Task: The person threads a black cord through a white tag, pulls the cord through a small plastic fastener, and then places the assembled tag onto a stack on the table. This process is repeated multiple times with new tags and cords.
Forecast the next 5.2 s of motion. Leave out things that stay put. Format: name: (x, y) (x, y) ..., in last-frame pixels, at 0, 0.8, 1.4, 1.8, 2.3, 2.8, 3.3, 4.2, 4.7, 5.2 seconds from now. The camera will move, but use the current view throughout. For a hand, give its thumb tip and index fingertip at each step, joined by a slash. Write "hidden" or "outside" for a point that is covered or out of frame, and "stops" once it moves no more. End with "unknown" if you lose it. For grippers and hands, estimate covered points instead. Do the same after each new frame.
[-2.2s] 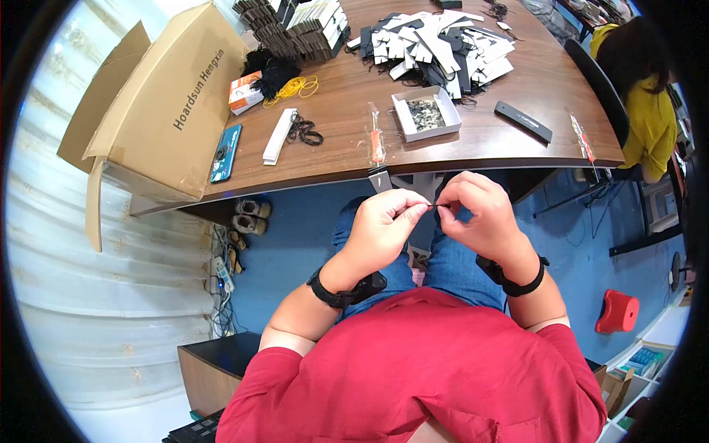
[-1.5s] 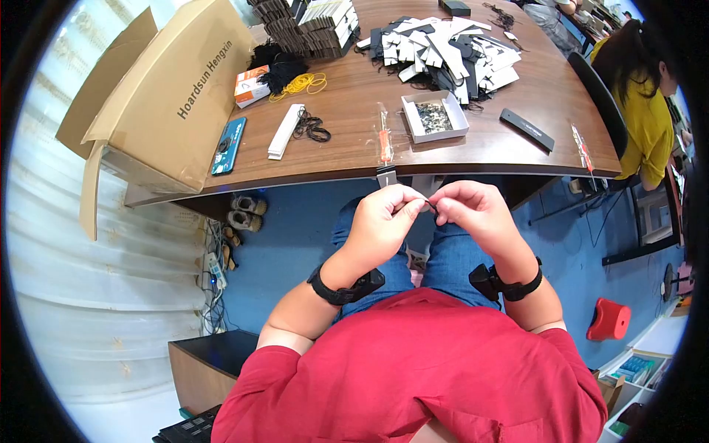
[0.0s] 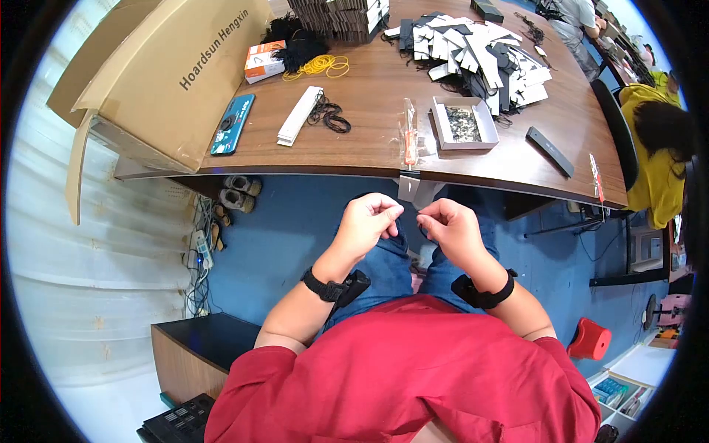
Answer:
white and black hang tag: (408, 188) (408, 188) (408, 188) (408, 188) (408, 188) (408, 188) (406, 194) (408, 218) (408, 211) (416, 205)
black cord: (411, 212) (407, 209) (411, 203) (416, 198) (409, 187) (410, 185) (410, 183) (407, 197) (414, 186) (416, 216)
left hand: (398, 207)/(400, 210) (397, 203)/(399, 201) (407, 202)/(410, 200) (404, 200)/(404, 201) (403, 200)/(404, 201) (406, 201)/(406, 199) (407, 203)/(410, 201) (403, 218)/(407, 221) (376, 208)/(384, 203) (386, 198)/(415, 193)
right hand: (419, 220)/(421, 218) (420, 203)/(417, 205) (411, 208)/(407, 214) (433, 198)/(436, 184) (426, 201)/(427, 181) (422, 195)/(421, 183) (418, 193)/(419, 182) (410, 202)/(410, 199) (436, 187)/(431, 190) (432, 221)/(416, 210)

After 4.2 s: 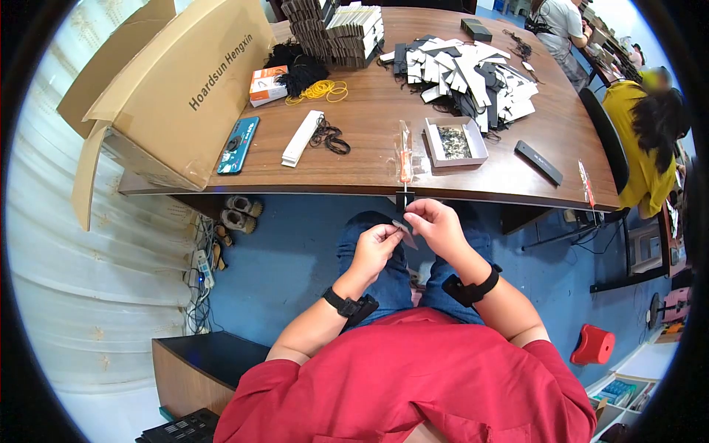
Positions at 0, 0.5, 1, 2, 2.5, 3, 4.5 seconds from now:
white and black hang tag: (405, 233) (406, 225) (412, 218) (417, 264) (418, 284) (423, 275) (480, 144)
black cord: (404, 213) (410, 201) (412, 229) (443, 243) (458, 250) (484, 220) (505, 162)
left hand: (400, 233)/(404, 235) (375, 222)/(382, 218) (385, 212)/(411, 207) (449, 266)/(454, 255) (440, 268)/(449, 265) (443, 249)/(451, 257) (347, 177)/(350, 168)
right hand: (406, 217)/(407, 214) (430, 201)/(426, 204) (427, 232)/(412, 223) (456, 264)/(454, 262) (485, 222)/(479, 226) (501, 211)/(496, 219) (512, 135)/(512, 137)

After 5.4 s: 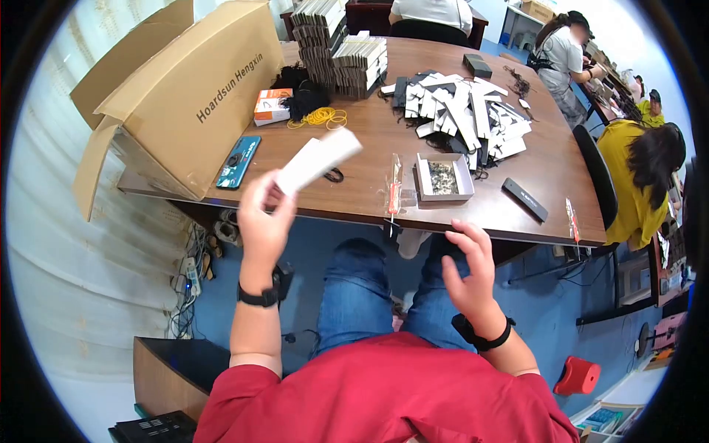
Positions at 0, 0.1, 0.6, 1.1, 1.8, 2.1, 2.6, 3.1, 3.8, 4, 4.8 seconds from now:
white hang tag: (318, 162) (377, 225) (395, 256) (394, 238) (391, 232) stops
black cord: hidden hidden hidden hidden hidden hidden hidden hidden hidden (343, 199) (487, 330)
left hand: (292, 194)/(281, 174) (338, 241)/(339, 214) (381, 242)/(383, 232) (371, 215)/(364, 212) (331, 173)/(328, 173) (316, 147)/(315, 151) (310, 92)/(314, 90) (319, 108)/(326, 106) (335, 172)/(337, 171) (330, 192)/(336, 177) (340, 191)/(334, 173)
right hand: (449, 260)/(452, 236) (424, 273)/(430, 239) (393, 251)/(393, 253) (393, 249)/(400, 239) (394, 290)/(390, 282) (395, 295)/(391, 290) (394, 304)/(391, 300) (387, 311)/(383, 307) (375, 295)/(366, 270) (350, 274)/(342, 240) (535, 353)/(514, 344)

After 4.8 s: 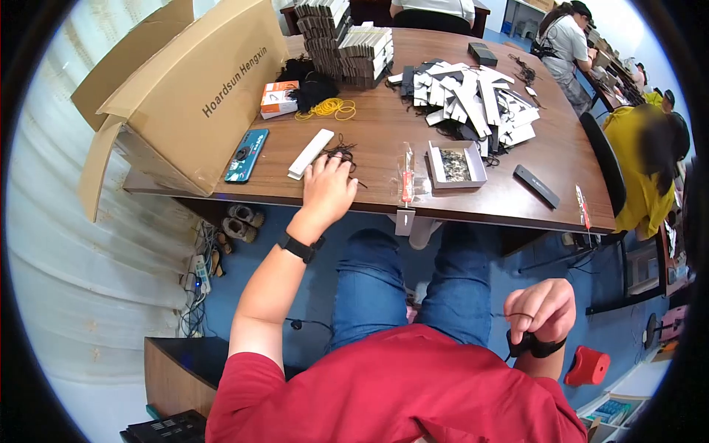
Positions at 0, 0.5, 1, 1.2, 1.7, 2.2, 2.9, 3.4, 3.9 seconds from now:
black cord: (510, 316) (460, 274) (424, 246) (420, 239) (423, 235) (388, 255) (414, 208) (400, 230) (402, 233)
left hand: (352, 181)/(346, 163) (376, 211)/(382, 192) (420, 243)/(422, 245) (416, 240)/(416, 240) (419, 239)/(419, 236) (384, 255)/(382, 257) (413, 209)/(410, 210) (398, 231)/(397, 231) (397, 234)/(397, 235)
right hand: (556, 338)/(536, 329) (438, 282)/(433, 277) (435, 244)/(429, 250) (433, 231)/(427, 240) (458, 173)/(458, 171) (505, 169)/(500, 155) (458, 169)/(457, 168) (456, 162)/(456, 163) (454, 163)/(455, 161)

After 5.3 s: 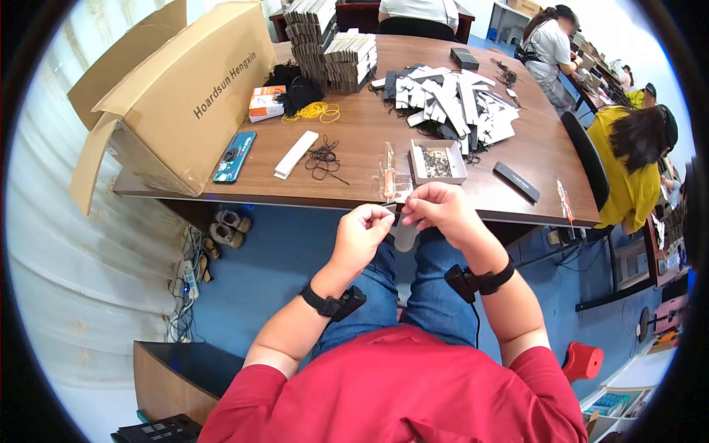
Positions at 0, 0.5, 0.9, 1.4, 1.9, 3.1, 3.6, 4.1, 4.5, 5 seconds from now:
black cord: (398, 217) (404, 220) (406, 225) (408, 231) (391, 264) (398, 266) (400, 263) (381, 257) (354, 231) (372, 251)
left hand: (392, 219)/(392, 216) (398, 223)/(398, 222) (398, 231)/(400, 227) (404, 236)/(407, 233) (395, 234)/(394, 235) (399, 244)/(399, 242) (400, 250)/(399, 247) (386, 227)/(386, 226) (306, 192)/(309, 191) (277, 202)/(278, 203)
right hand: (412, 200)/(408, 203) (416, 216)/(413, 200) (421, 225)/(408, 196) (414, 233)/(405, 204) (407, 241)/(409, 233) (405, 247)/(406, 246) (411, 242)/(408, 247) (389, 277)/(374, 253) (401, 264)/(396, 270) (418, 261)/(412, 267)

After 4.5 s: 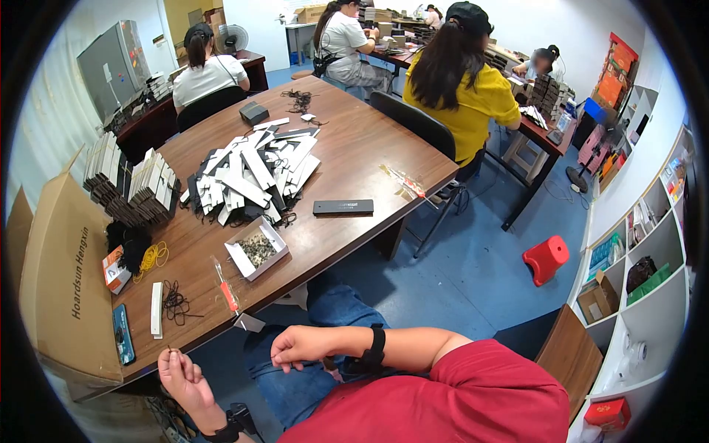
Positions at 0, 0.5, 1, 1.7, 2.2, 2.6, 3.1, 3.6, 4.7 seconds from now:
black cord: (222, 361) (249, 365) (264, 361) (264, 347) (249, 342) (256, 343) stops
left hand: (170, 353)/(171, 351) (162, 367)/(164, 367) (251, 352)/(250, 352) (262, 349)/(261, 351) (248, 345)/(249, 344) (249, 345)/(248, 344) (254, 345)/(253, 343) (255, 343)/(253, 341) (259, 346)/(258, 345)
right hand: (278, 361)/(279, 367) (288, 351)/(289, 357) (278, 370)/(281, 365) (270, 353)/(273, 349) (268, 352)/(263, 338) (267, 347)/(266, 341) (261, 344)/(260, 341) (264, 341)/(254, 331) (260, 343)/(259, 339)

